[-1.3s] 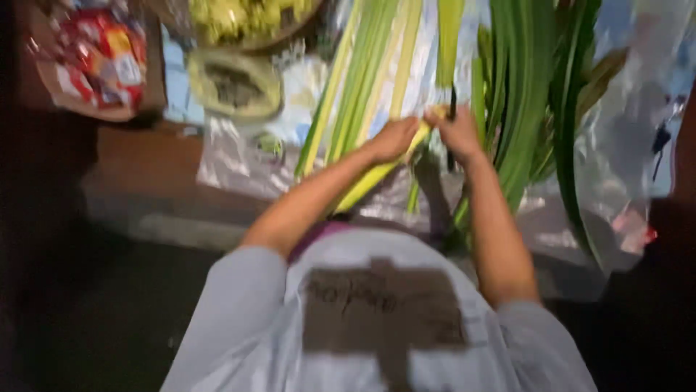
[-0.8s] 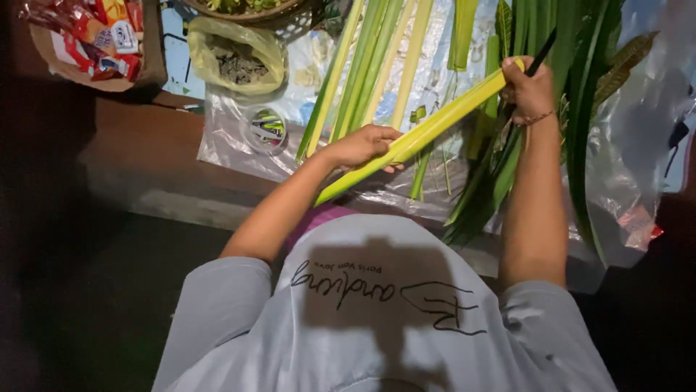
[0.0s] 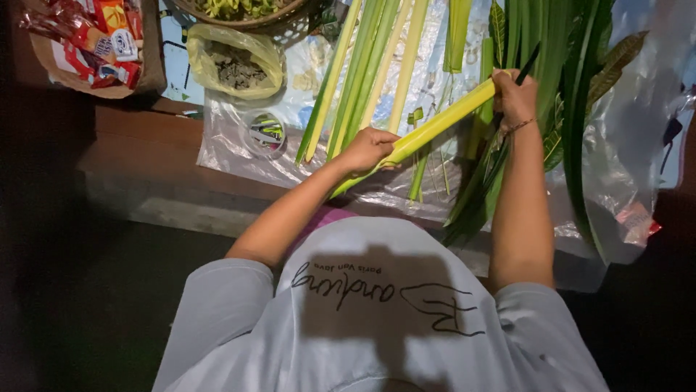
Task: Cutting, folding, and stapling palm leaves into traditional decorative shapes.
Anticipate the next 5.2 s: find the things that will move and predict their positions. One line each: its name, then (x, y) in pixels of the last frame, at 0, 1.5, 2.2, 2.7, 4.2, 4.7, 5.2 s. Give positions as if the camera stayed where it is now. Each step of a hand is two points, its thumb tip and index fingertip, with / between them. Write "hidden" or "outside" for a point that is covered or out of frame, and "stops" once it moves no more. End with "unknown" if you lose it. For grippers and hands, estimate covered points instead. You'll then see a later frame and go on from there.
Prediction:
black knife: (514, 93) (426, 151) (423, 142) (425, 142) (487, 150) (527, 99) (522, 97)
long yellow-green palm leaf: (422, 134) (424, 106) (384, 147) (378, 165) (380, 107) (464, 86) (463, 96)
left hand: (395, 146)/(407, 145) (398, 119)/(408, 121) (393, 119)/(400, 119) (403, 128)/(412, 133) (360, 127)/(372, 129) (401, 118)/(410, 125) (404, 121)/(406, 129)
right hand: (496, 69)/(495, 78) (414, 126)/(403, 141) (405, 131)/(397, 115) (413, 131)/(418, 111) (485, 126)/(487, 120) (534, 66)/(532, 78) (513, 64)/(509, 69)

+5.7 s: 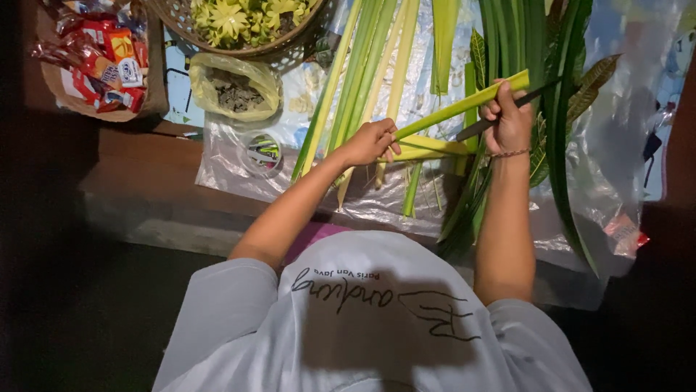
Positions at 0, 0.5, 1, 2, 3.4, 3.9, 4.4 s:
black knife: (507, 109) (478, 188) (522, 119) (425, 150) (440, 150) (470, 182) (438, 166)
long yellow-green palm leaf: (451, 111) (413, 139) (448, 70) (456, 102) (416, 172) (457, 167) (428, 135)
left hand: (394, 135)/(397, 140) (394, 106)/(400, 96) (395, 126)/(397, 123) (406, 133)/(403, 120) (415, 125)/(406, 129) (419, 154)/(415, 146) (425, 138)/(429, 126)
right hand: (507, 82)/(500, 82) (451, 205)/(445, 209) (559, 93)/(509, 84) (419, 140)/(410, 148) (416, 157)/(415, 163) (462, 164)/(465, 170) (442, 140)/(445, 146)

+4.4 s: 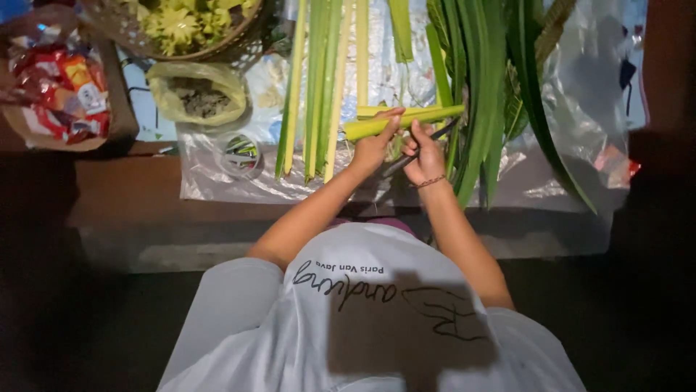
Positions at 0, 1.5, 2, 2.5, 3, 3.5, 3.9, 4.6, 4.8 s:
black knife: (419, 149) (388, 114) (387, 109) (397, 125) (405, 137) (433, 162) (400, 138) (416, 118) (415, 118)
long yellow-green palm leaf: (403, 120) (375, 102) (374, 100) (359, 111) (373, 133) (350, 135) (374, 113) (387, 104) (387, 104)
left hand: (400, 122)/(403, 110) (369, 100)/(370, 96) (374, 103)/(373, 98) (358, 108)/(357, 105) (378, 128)/(380, 131) (355, 118)/(357, 125) (380, 110)/(373, 120) (380, 125)/(387, 131) (387, 125)/(381, 135)
right hand: (418, 122)/(422, 128) (389, 117)/(384, 99) (388, 117)/(385, 93) (462, 93)/(469, 78) (387, 140)/(387, 142) (427, 144)/(435, 142) (385, 135)/(382, 121) (390, 120)/(390, 122) (389, 120)/(388, 123)

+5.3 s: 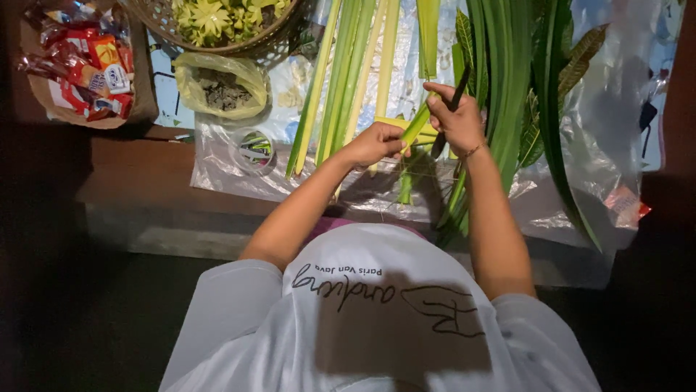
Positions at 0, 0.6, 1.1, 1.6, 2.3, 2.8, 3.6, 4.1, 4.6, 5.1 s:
black knife: (452, 111) (468, 113) (467, 124) (438, 141) (437, 140) (433, 134) (429, 125) (443, 88) (456, 56) (467, 29)
long yellow-green palm leaf: (419, 123) (422, 117) (417, 107) (420, 111) (415, 110) (419, 111) (409, 125) (445, 67) (456, 32) (450, 31)
left hand: (406, 144)/(409, 150) (401, 122)/(406, 122) (394, 114)/(397, 107) (396, 116)/(400, 110) (400, 119)/(404, 111) (394, 120)/(396, 107) (389, 141)/(411, 113) (387, 140)/(390, 131) (407, 87)/(411, 83) (415, 93)/(418, 88)
right hand: (429, 98)/(425, 88) (445, 100)/(449, 103) (461, 117)/(466, 97) (419, 135)/(414, 118) (413, 124)/(415, 115) (505, 109)/(510, 110) (409, 126)/(410, 125) (447, 60)/(446, 64) (463, 26)/(463, 27) (454, 22)/(456, 23)

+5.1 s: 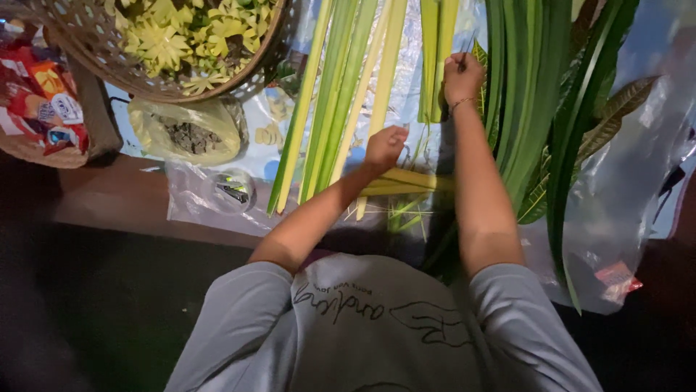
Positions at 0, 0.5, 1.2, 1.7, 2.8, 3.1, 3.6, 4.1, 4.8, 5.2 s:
black knife: (462, 65) (472, 68) (433, 179) (427, 199) (394, 225) (394, 222) (399, 224) (435, 194) (428, 224) (440, 200)
short wide yellow palm leaf piece: (413, 179) (413, 179) (398, 172) (387, 198) (389, 229) (388, 218) (382, 238) (388, 230) (391, 227) (379, 252)
left hand: (402, 137)/(406, 130) (389, 156)/(394, 152) (361, 185)/(365, 180) (386, 192)/(396, 191) (378, 193)/(381, 193) (378, 196)/(381, 193) (384, 214)/(385, 204) (387, 217)/(391, 210) (391, 201)/(396, 197) (384, 210)/(383, 217)
right hand: (449, 56)/(451, 58) (462, 61)/(464, 59) (417, 183)/(423, 176) (407, 202)/(406, 190) (395, 233)/(393, 216) (396, 230)/(393, 213) (398, 229)/(398, 212) (433, 201)/(438, 186) (401, 223)/(401, 224) (424, 200)/(427, 197)

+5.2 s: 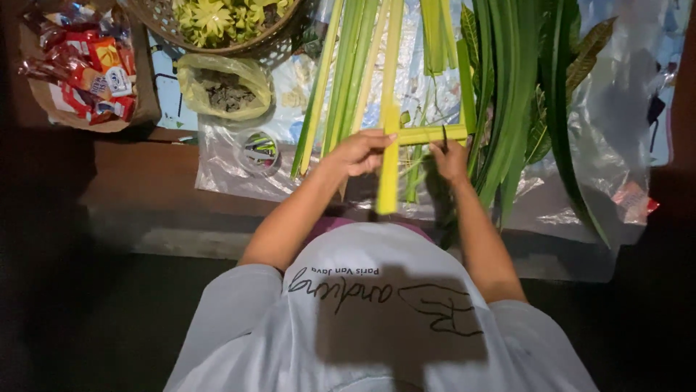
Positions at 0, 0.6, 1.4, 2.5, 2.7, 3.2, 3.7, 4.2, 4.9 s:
black knife: (445, 144) (424, 143) (423, 143) (444, 125) (458, 126) (463, 123) (436, 139) (412, 135) (412, 135)
short wide yellow palm leaf piece: (388, 158) (397, 123) (407, 117) (411, 136) (415, 132) (424, 139) (394, 98) stops
left hand: (392, 134)/(391, 141) (400, 126)/(395, 132) (400, 131)/(405, 138) (402, 142)/(403, 153) (398, 142)/(403, 144) (402, 140)/(419, 148) (404, 130)/(401, 132) (402, 123)/(402, 120) (398, 125)/(397, 126)
right hand: (429, 145)/(432, 144) (410, 143)/(402, 134) (402, 136)/(404, 143) (424, 118)/(422, 121) (440, 112)/(439, 117) (453, 109)/(446, 112) (441, 119)/(422, 110) (412, 137)/(410, 117) (410, 139)/(409, 119)

